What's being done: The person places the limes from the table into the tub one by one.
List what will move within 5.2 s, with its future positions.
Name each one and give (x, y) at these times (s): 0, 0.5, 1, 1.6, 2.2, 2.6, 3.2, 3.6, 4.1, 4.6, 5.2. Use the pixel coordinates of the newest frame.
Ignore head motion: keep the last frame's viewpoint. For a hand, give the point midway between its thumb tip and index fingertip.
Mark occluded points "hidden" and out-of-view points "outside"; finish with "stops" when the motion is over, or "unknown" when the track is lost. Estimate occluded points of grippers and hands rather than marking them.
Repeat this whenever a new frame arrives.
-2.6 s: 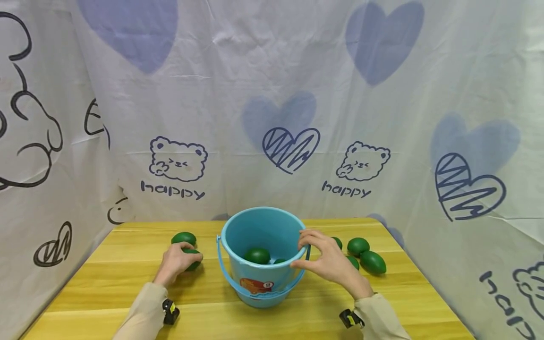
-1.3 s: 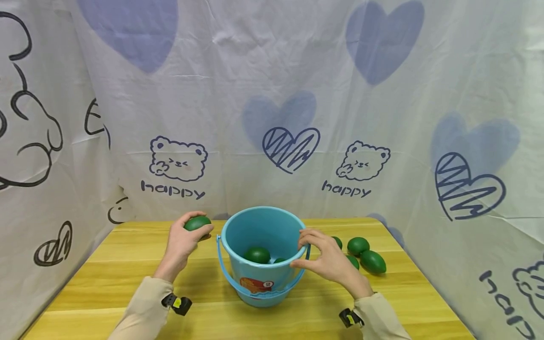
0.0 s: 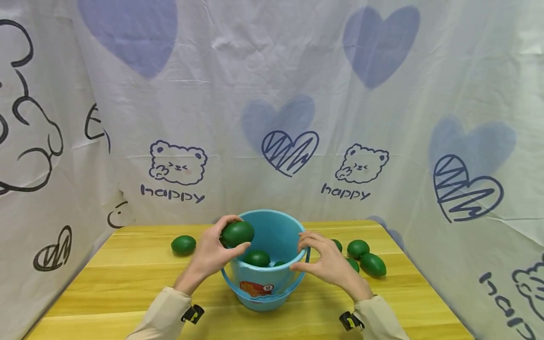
green lime: (237, 234) (245, 240) (251, 245) (255, 257) hidden hidden hidden hidden hidden hidden hidden
left hand: (245, 229) (254, 235) (258, 239) (260, 243) (250, 236) (237, 232) (220, 228) (209, 229) (199, 230) (186, 235) (185, 235)

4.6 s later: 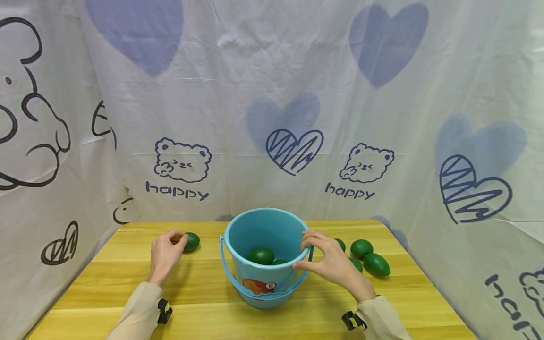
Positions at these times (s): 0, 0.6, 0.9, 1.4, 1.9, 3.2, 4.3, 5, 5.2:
green lime: (190, 242) (190, 242) (190, 242) (190, 240) (192, 243) (186, 237) (204, 219) (235, 223) (240, 226)
left hand: (190, 232) (189, 232) (191, 230) (195, 230) (199, 236) (200, 228) (218, 212) (241, 218) (246, 223)

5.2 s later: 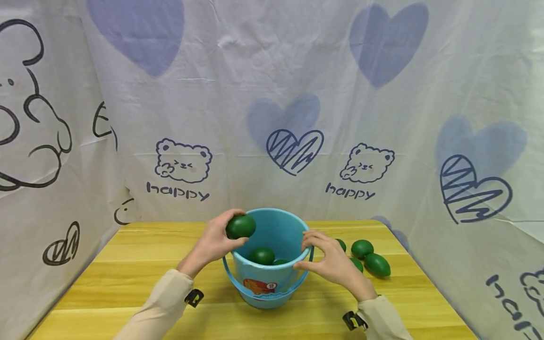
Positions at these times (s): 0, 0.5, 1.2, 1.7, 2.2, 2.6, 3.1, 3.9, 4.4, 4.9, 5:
green lime: (241, 227) (247, 248) (252, 254) stops
green lime: (357, 265) (357, 265) (357, 265) (357, 265) (357, 265) (357, 265) (357, 265) (340, 271) (337, 271) (334, 266) (331, 265)
left hand: (247, 224) (249, 227) (247, 228) (249, 230) (248, 247) (246, 257) stops
right hand: (295, 255) (295, 255) (294, 255) (302, 241) (322, 232) (339, 237) (344, 249) (339, 257) (336, 258) (329, 255) (326, 254)

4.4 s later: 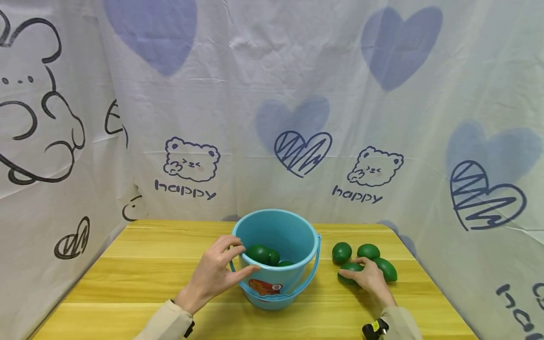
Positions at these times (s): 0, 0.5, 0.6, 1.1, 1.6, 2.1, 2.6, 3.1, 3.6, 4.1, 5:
green lime: (350, 274) (347, 269) (344, 268) (340, 247) (335, 225) (313, 220) (309, 221) (305, 223) (302, 225) (283, 247) (290, 254)
right hand: (341, 261) (335, 258) (332, 256) (325, 234) (323, 219) (301, 215) (299, 216) (294, 218) (293, 217) (294, 216) (313, 219)

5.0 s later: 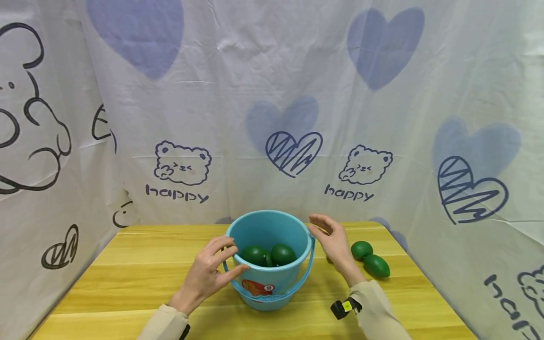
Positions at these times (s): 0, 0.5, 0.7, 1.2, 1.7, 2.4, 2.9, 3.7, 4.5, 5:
green lime: (377, 266) (377, 266) (377, 266) (377, 266) (377, 266) (374, 266) (374, 267) (378, 261) (367, 251) (353, 245)
right hand: (305, 219) (326, 227) (334, 230) (357, 238) (369, 247) (367, 254) (366, 254) (363, 249) (351, 241) (337, 236)

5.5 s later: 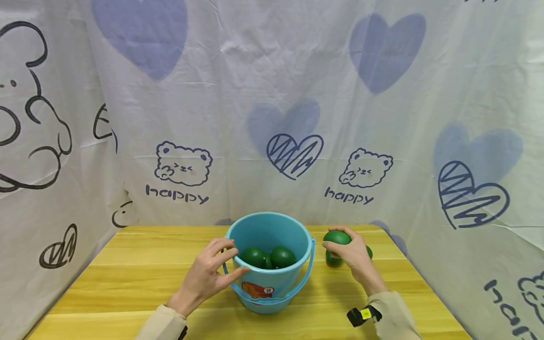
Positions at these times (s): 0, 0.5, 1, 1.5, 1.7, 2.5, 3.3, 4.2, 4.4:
green lime: (337, 240) (324, 230) (307, 220) (300, 218) (298, 219) (264, 243) stops
right hand: (322, 233) (308, 223) (297, 215) (290, 214) (289, 214) (294, 215) (312, 225) (344, 239) (348, 242)

